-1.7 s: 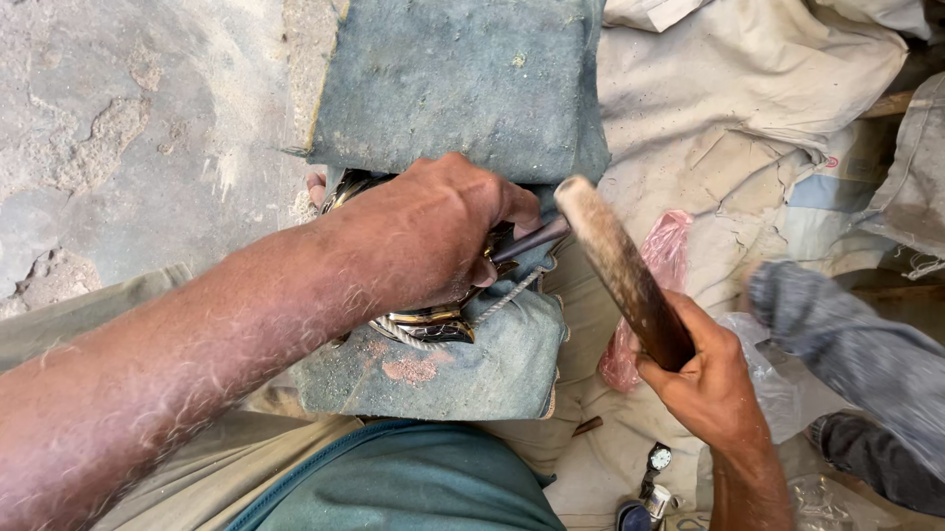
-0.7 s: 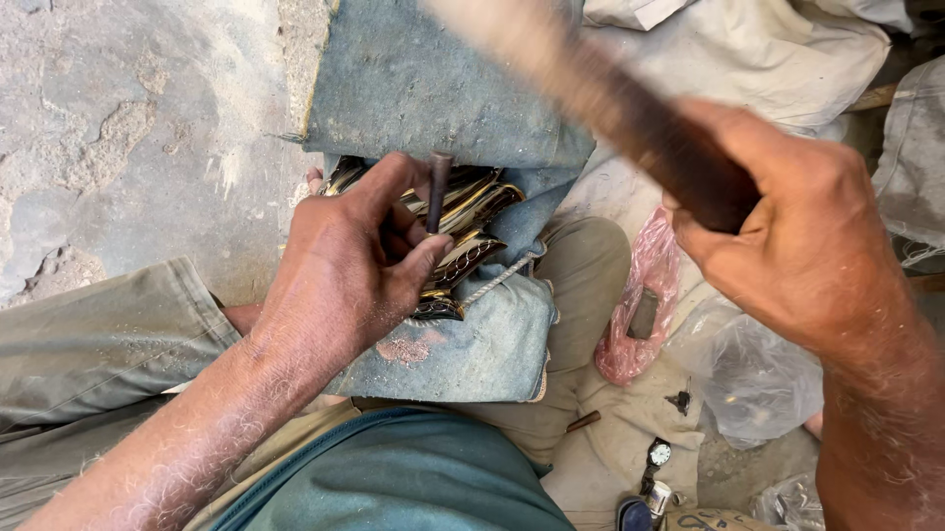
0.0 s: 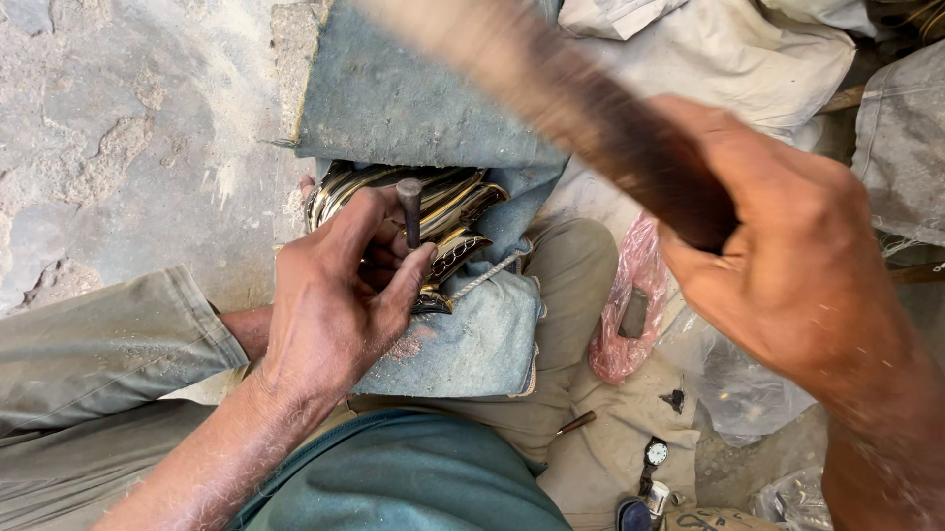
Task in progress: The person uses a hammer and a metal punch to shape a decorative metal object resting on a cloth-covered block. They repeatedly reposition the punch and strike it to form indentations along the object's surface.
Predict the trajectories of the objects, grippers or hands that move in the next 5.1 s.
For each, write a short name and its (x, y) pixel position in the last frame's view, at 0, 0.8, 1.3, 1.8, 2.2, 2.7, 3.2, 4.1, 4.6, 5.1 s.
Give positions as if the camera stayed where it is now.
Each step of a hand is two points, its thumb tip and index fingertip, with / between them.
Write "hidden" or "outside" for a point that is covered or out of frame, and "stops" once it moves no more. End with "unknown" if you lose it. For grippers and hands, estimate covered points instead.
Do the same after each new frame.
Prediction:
wooden mallet stick: (583, 115) (815, 149) (597, 249) (673, 264) (741, 181) (652, 300) (696, 365) (630, 261) (715, 136) (660, 107)
metal punch: (412, 217) (417, 224) (429, 241) (434, 202) (475, 204) (505, 248) (512, 232) (504, 228) (460, 205) (426, 207)
left hand: (427, 257)/(402, 220) (444, 258)/(394, 246) (439, 264)/(422, 240) (436, 250)/(443, 186) (464, 257)/(465, 208) (477, 274)/(537, 227) (491, 248)/(542, 218) (473, 272)/(513, 215) (445, 256)/(449, 206) (425, 258)/(409, 224)
right hand: (671, 221)/(654, 114) (672, 273)/(733, 165) (663, 302)/(667, 183) (634, 308)/(648, 264) (643, 290)/(668, 239) (617, 363)/(632, 335) (587, 397)/(607, 378) (636, 328)/(647, 284) (653, 257)/(668, 182) (669, 219)/(656, 155)

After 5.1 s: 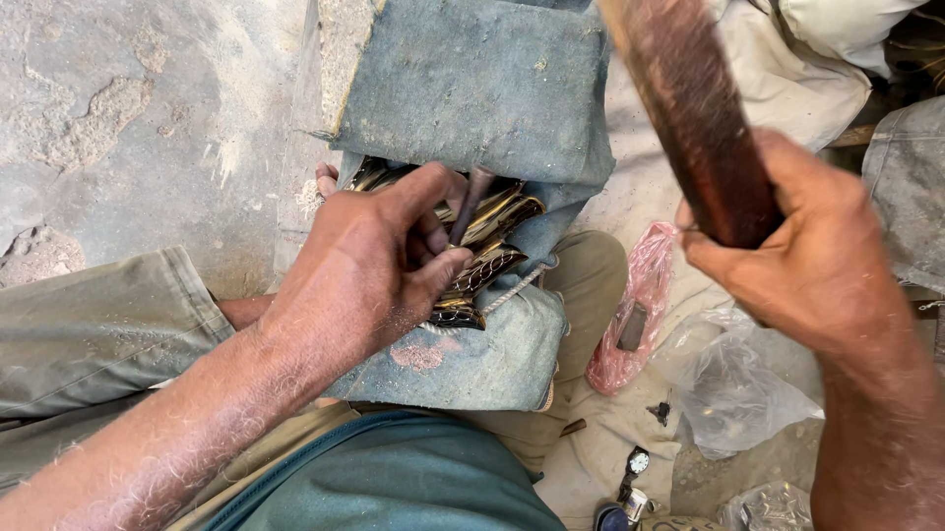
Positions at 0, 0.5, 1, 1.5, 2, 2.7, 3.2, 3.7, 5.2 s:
wooden mallet stick: (706, 133) (768, 95) (847, 192) (702, 231) (803, 312) (659, 219) (716, 118) (811, 110) (731, 113)
metal punch: (467, 208) (437, 207) (487, 220) (514, 226) (509, 217) (495, 220) (451, 209) (440, 208) (435, 204)
left hand: (459, 259)/(449, 224) (450, 254)/(418, 232) (472, 268)/(490, 210) (490, 270)/(520, 200) (483, 261)/(515, 202) (467, 268)/(497, 206) (449, 265)/(440, 212) (444, 258)/(427, 216) (438, 256)/(430, 201)
right hand: (699, 242)/(695, 179) (720, 202)/(725, 101) (729, 256)/(758, 192) (661, 319)/(680, 294) (678, 344)/(707, 316) (661, 294)/(667, 215) (687, 235)/(697, 132) (696, 190)/(744, 97) (668, 221)/(696, 127)

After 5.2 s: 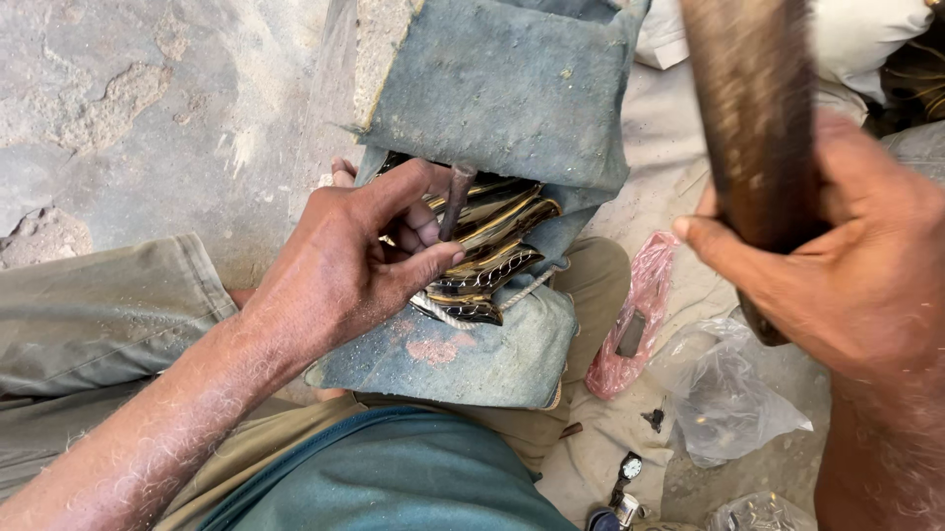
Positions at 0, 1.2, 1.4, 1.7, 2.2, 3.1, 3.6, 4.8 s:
wooden mallet stick: (758, 125) (895, 159) (619, 211) (642, 313) (554, 449) (554, 449) (554, 449) (536, 429)
metal punch: (455, 205) (445, 210) (436, 231) (412, 201) (493, 310) (501, 322) (492, 327) (477, 179)
tied bundle of decorative metal pieces: (461, 239) (461, 239) (461, 239) (461, 239) (457, 217) (461, 240) (465, 239) (499, 290)
frayed blue denim cloth: (499, 91) (499, 91) (499, 91) (499, 91) (499, 91) (499, 91) (511, 96) (524, 112)
left hand: (455, 256)/(450, 202) (440, 260)/(422, 232) (434, 271)/(437, 225) (432, 247)/(412, 208) (519, 310)/(509, 291) (490, 325)/(552, 284) (488, 324)/(546, 287) (471, 183)/(496, 173)
right hand: (683, 229)/(713, 139) (725, 188)/(793, 95) (659, 275)/(676, 201) (590, 337)/(610, 319) (549, 396)/(561, 361) (664, 158)/(682, 119) (603, 103)/(651, 40) (506, 417)/(528, 358)

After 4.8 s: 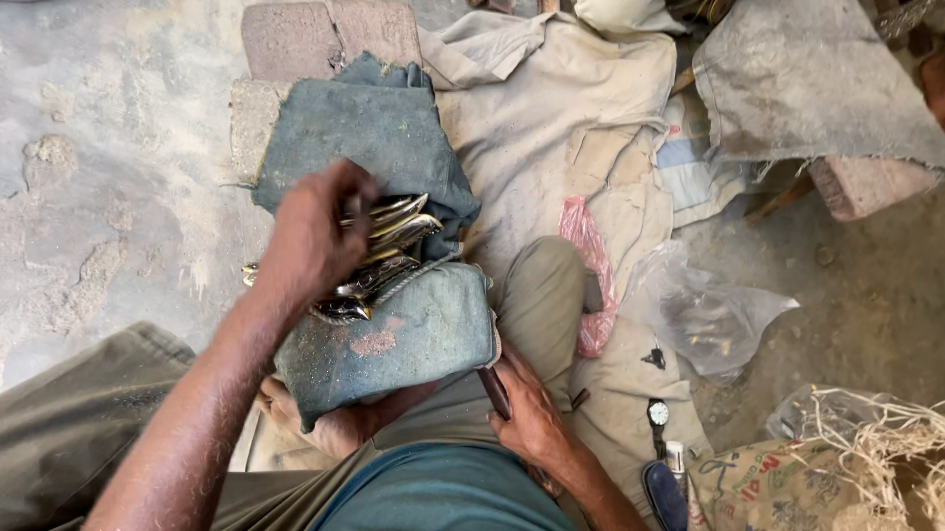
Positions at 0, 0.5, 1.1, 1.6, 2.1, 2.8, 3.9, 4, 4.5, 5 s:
wooden mallet stick: (498, 395) (545, 352) (607, 218) (626, 104) (577, 169) (653, 219) (604, 318) (637, 330) (640, 230) (557, 181)
metal punch: (359, 202) (402, 176) (455, 180) (455, 175) (463, 188) (496, 210) (500, 243) (508, 246) (470, 188) (480, 195)
left hand: (355, 207)/(371, 193) (409, 211)/(405, 204) (453, 212)/(451, 182) (449, 212)/(439, 181) (462, 213)/(466, 185) (474, 237)/(496, 195) (470, 223)/(517, 226) (482, 218)/(518, 237) (457, 220)/(467, 185) (460, 223)/(480, 185)
right hand: (493, 413)/(489, 350) (547, 387)/(549, 334) (583, 297)/(602, 265) (594, 237)/(603, 195) (632, 240)/(640, 209) (605, 313)/(613, 298) (566, 373)/(583, 361) (556, 384)/(570, 376) (589, 320)/(610, 281) (594, 259)/(593, 212)

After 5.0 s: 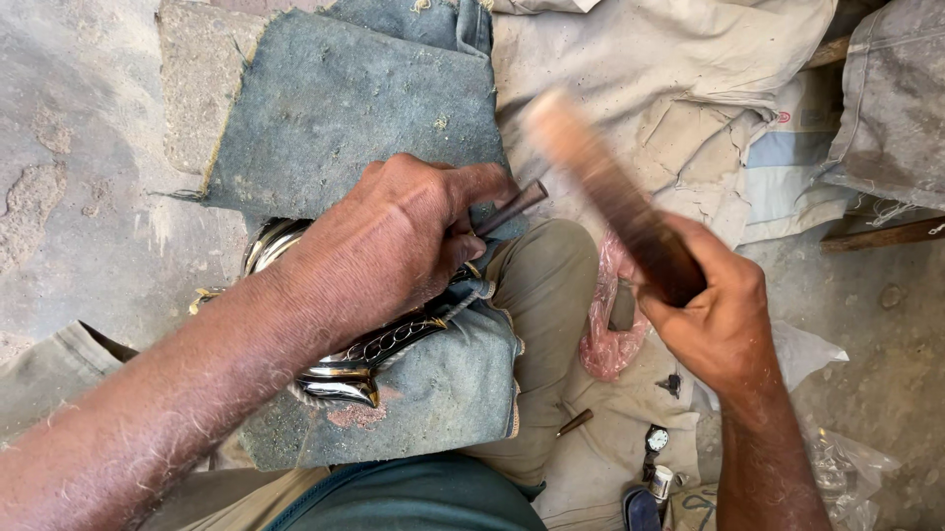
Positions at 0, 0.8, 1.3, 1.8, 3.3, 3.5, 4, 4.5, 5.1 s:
wooden mallet stick: (623, 207) (693, 115) (599, 209) (638, 282) (676, 235) (664, 240) (605, 248) (595, 164) (588, 184)
metal punch: (509, 211) (453, 184) (464, 212) (510, 244) (507, 219) (511, 225) (503, 226) (456, 194) (430, 206)
left hand: (476, 250)/(511, 194) (452, 236)/(438, 188) (458, 252)/(458, 208) (471, 257)/(522, 219) (471, 254)/(516, 191) (473, 257)/(517, 201) (479, 250)/(518, 201) (443, 240)/(462, 184) (436, 250)/(415, 216)
right hand: (642, 285)/(657, 227) (674, 218)/(674, 166) (643, 272)/(663, 241) (607, 336)/(623, 310) (610, 305)/(646, 267) (617, 307)/(636, 254) (614, 316)/(625, 271) (646, 248)/(641, 183) (682, 222)/(671, 167)

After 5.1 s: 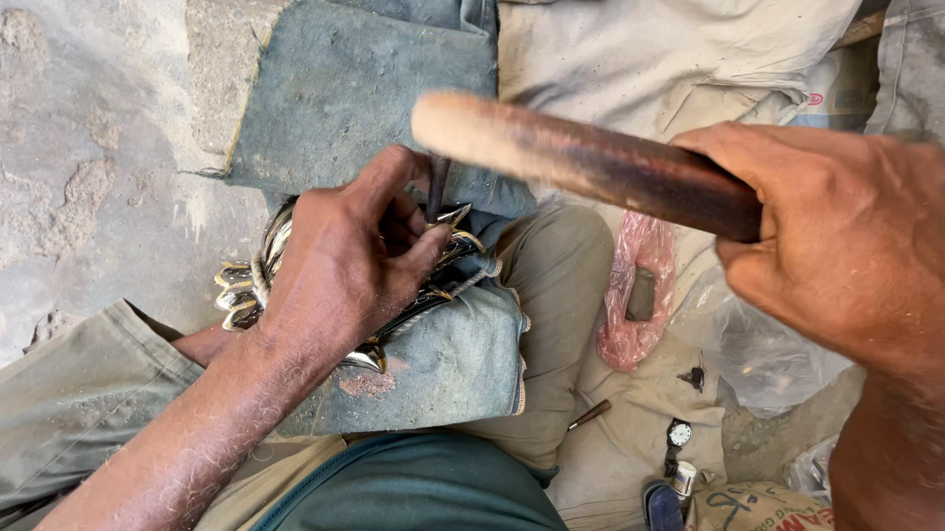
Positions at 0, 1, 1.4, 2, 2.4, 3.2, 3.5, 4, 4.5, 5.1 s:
wooden mallet stick: (598, 165) (679, 311) (645, 366) (710, 293) (642, 265) (649, 186) (651, 141) (608, 164) (609, 197) (685, 241)
metal punch: (437, 189) (509, 257) (523, 275) (513, 220) (515, 229) (481, 202) (469, 184) (435, 184) (431, 207) (496, 219)
left hand: (444, 233)/(422, 198) (471, 241)/(531, 228) (494, 237)/(487, 268) (472, 255)/(525, 192) (479, 262)/(530, 218) (454, 233)/(490, 167) (440, 240)/(457, 175) (431, 234)/(423, 194) (434, 246)/(414, 211) (469, 251)/(495, 200)
right hand: (697, 203)/(685, 145) (582, 367)/(602, 356) (561, 391)/(581, 382) (598, 350)/(632, 318) (597, 326)/(623, 281) (632, 274)/(641, 217) (646, 265)/(640, 208) (688, 243)/(667, 192) (710, 249)/(702, 190) (625, 328)/(634, 283)

